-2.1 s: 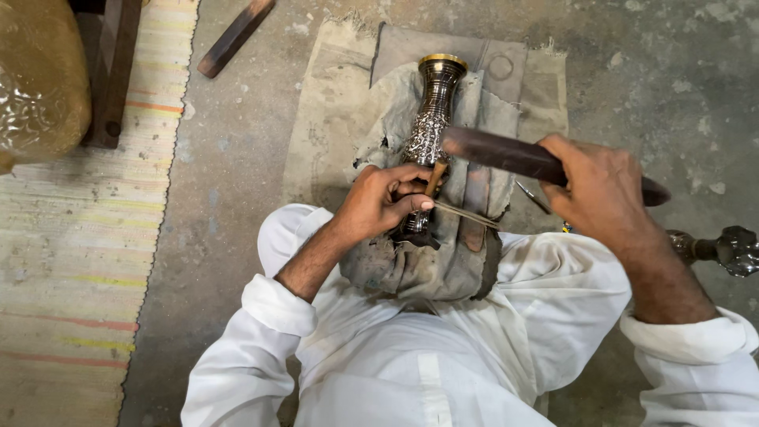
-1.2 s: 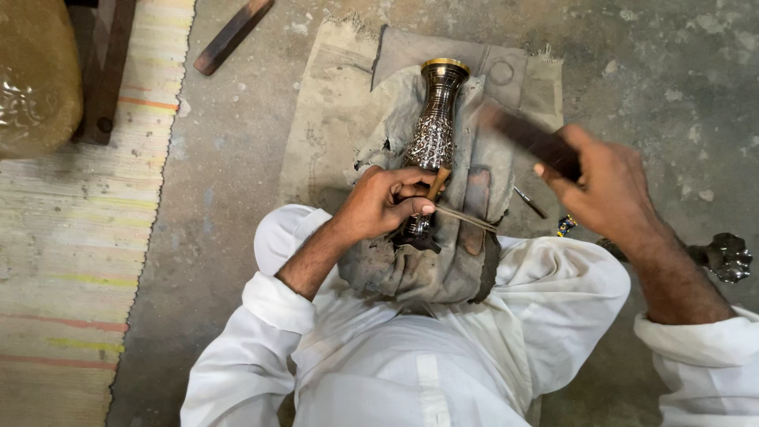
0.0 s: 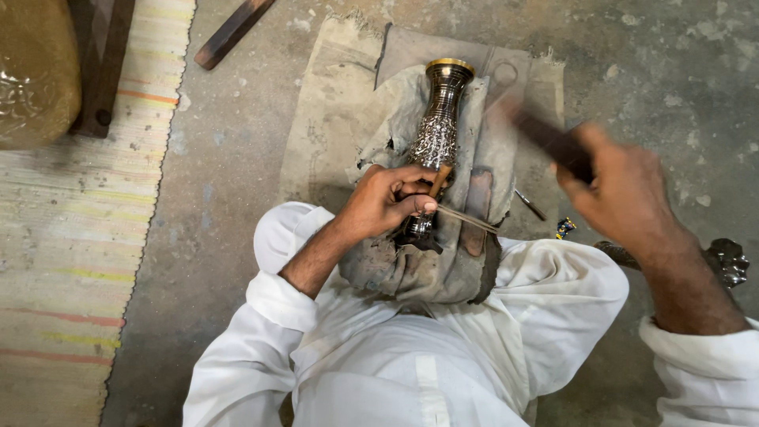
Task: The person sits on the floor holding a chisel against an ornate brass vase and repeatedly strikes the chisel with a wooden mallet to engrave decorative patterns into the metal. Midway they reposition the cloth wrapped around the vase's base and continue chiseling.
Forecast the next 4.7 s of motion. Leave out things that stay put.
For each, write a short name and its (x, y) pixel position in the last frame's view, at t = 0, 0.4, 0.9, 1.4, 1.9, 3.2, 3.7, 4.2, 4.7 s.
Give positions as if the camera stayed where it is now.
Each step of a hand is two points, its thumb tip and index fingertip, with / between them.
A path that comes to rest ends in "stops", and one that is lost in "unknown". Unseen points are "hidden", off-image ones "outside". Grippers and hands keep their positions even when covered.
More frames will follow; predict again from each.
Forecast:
dark wooden mallet stick: (557, 145) (449, 223) (434, 218) (523, 211) (544, 182) (545, 183) (548, 169) (543, 186) (549, 156)
small wooden-handled chisel: (438, 183) (382, 162) (387, 166) (452, 185) (451, 185) (451, 189) (450, 185) (436, 186) (439, 185)
left hand: (431, 204)/(436, 176) (391, 183)/(393, 162) (397, 197)/(398, 175) (447, 209)/(451, 180) (447, 209)/(449, 181) (448, 210)/(451, 183) (445, 208)/(447, 180) (431, 206)/(434, 177) (435, 206)/(437, 176)
right hand: (560, 176)/(569, 151) (439, 266)/(469, 230) (431, 248)/(444, 219) (505, 232)/(508, 213) (537, 203)/(550, 180) (540, 210)/(555, 190) (545, 195)/(561, 174) (533, 201)/(542, 180) (548, 185)/(566, 169)

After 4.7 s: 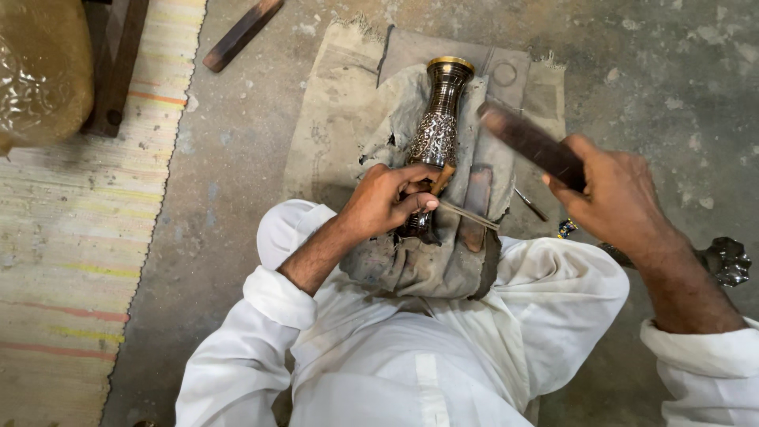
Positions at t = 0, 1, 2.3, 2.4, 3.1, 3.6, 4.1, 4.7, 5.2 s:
dark wooden mallet stick: (548, 154) (557, 176) (514, 189) (474, 206) (454, 210) (517, 223) (525, 197) stops
small wooden-handled chisel: (440, 183) (440, 185) (400, 156) (381, 158) (414, 170) (455, 188) stops
left hand: (436, 203)/(438, 174) (435, 205)/(439, 177) (408, 178)/(408, 157) (392, 181)/(389, 159) (420, 194)/(418, 171) (449, 212)/(450, 185) (444, 217)/(445, 187) stops
right hand: (547, 183)/(565, 167) (553, 189)/(558, 172) (508, 222)/(531, 207) (454, 250)/(481, 219) (435, 251)/(451, 223) (500, 236)/(495, 217) (525, 217)/(538, 197) stops

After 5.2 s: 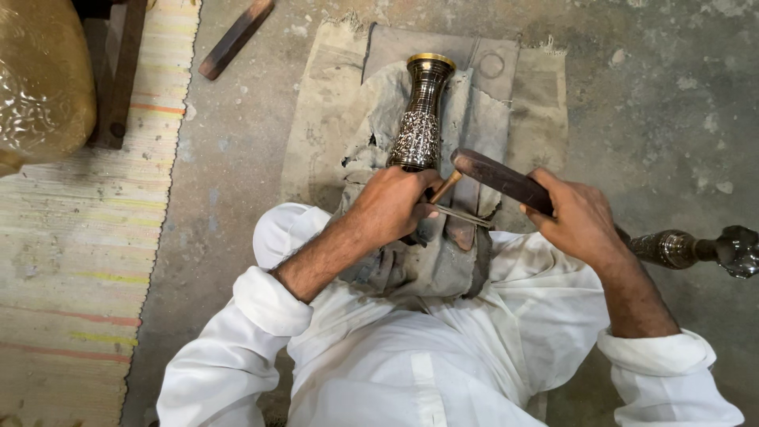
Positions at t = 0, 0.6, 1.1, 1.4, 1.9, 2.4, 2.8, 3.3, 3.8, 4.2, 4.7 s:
dark wooden mallet stick: (522, 190) (538, 159) (525, 179) (534, 181) (536, 147) (535, 123) (538, 164) (528, 110) (542, 148) (509, 182) (539, 181)
small wooden-handled chisel: (445, 187) (441, 187) (439, 185) (436, 186) (432, 185) (427, 183) (422, 181) (414, 181) (406, 173) (430, 177) (440, 181)
left hand: (436, 214)/(435, 189) (433, 211)/(434, 184) (431, 210)/(433, 182) (431, 211)/(432, 184) (428, 210)/(430, 183) (423, 209)/(427, 185) (416, 208)/(420, 181) (412, 203)/(419, 180) (408, 196)/(412, 174) (426, 200)/(429, 174) (433, 203)/(436, 176)
right hand: (524, 208)/(535, 190) (524, 201)/(536, 180) (523, 198)/(530, 176) (526, 190)/(534, 167) (526, 190)/(533, 165) (522, 176)/(536, 149) (532, 177)/(527, 152) (517, 146)/(545, 132) (535, 168)/(533, 149) (505, 216)/(514, 202) (531, 195)/(541, 174)

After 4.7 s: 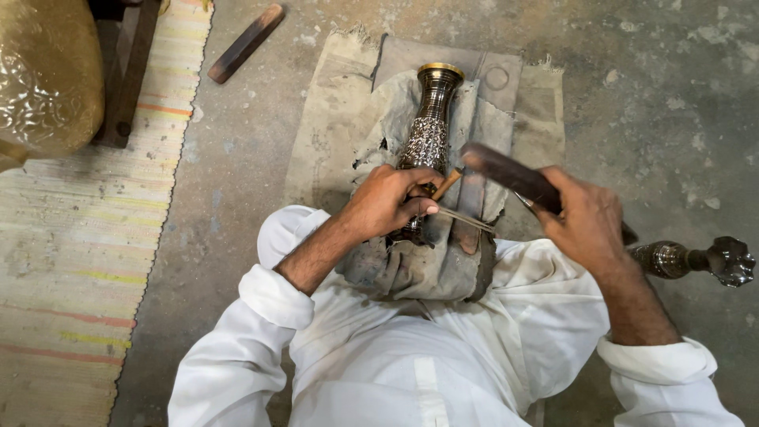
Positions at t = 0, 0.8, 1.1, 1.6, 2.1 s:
dark wooden mallet stick: (540, 190) (537, 193) (558, 168) (550, 177) (543, 196)
right hand: (531, 204)/(541, 183) (537, 208)/(550, 189) (542, 207)/(558, 185) (549, 206)/(557, 186) (547, 216)/(544, 187)

